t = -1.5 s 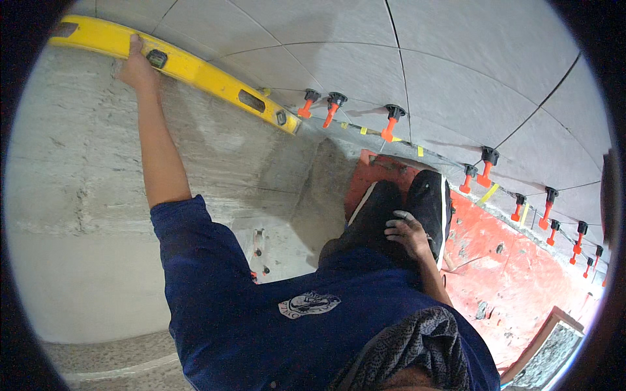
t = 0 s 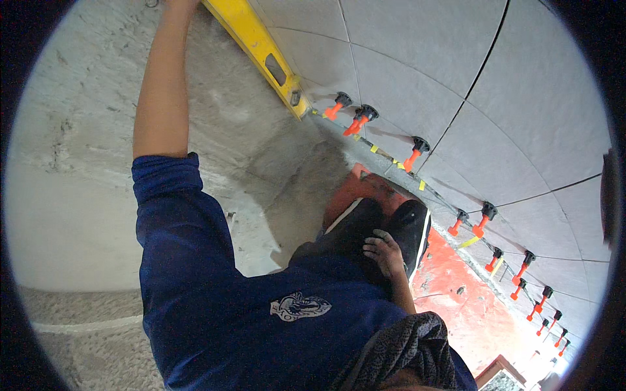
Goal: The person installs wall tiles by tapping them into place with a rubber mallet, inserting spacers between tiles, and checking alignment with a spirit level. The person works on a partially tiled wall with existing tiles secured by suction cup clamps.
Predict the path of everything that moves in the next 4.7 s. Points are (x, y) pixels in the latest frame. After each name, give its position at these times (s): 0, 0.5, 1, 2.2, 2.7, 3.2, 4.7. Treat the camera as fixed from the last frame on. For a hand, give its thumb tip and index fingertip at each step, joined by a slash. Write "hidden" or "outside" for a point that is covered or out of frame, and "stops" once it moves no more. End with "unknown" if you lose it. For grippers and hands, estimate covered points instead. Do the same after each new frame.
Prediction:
yellow spirit level: (230, 15) (225, 0) (206, 0) outside outside outside (224, 193)
right hand: (378, 240)/(375, 232) (376, 239)/(373, 231) (378, 241)/(376, 233) (389, 244)/(383, 235) (394, 246)/(389, 237) (390, 248)/(386, 239) (404, 289)/(404, 290)

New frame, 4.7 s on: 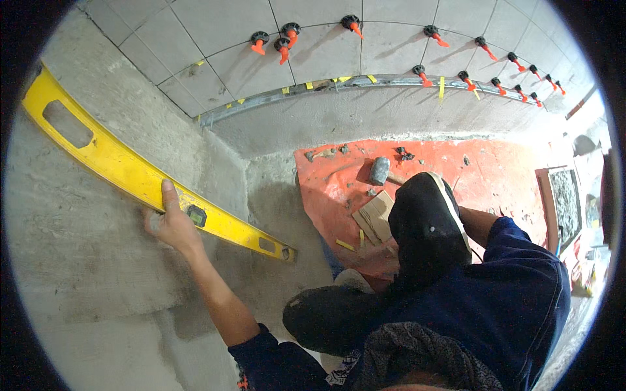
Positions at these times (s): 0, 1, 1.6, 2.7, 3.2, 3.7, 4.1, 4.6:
yellow spirit level: (186, 209) (193, 220) (192, 243) (130, 224) (130, 224) (130, 224) (130, 224) hidden
left hand: (164, 181)/(156, 180) (163, 205)/(159, 206) (148, 225)/(132, 238) (228, 363)/(232, 367) unknown
right hand: (432, 206)/(433, 206) (447, 226)/(448, 226) (441, 219)/(442, 219) (477, 139)/(486, 147) unknown

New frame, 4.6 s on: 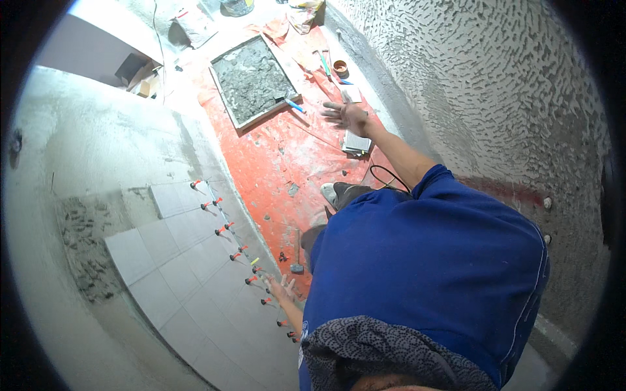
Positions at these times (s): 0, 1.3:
left hand: (278, 276)/(272, 277) (196, 28)/(215, 17)
right hand: (342, 101)/(328, 102) (378, 44)/(377, 47)

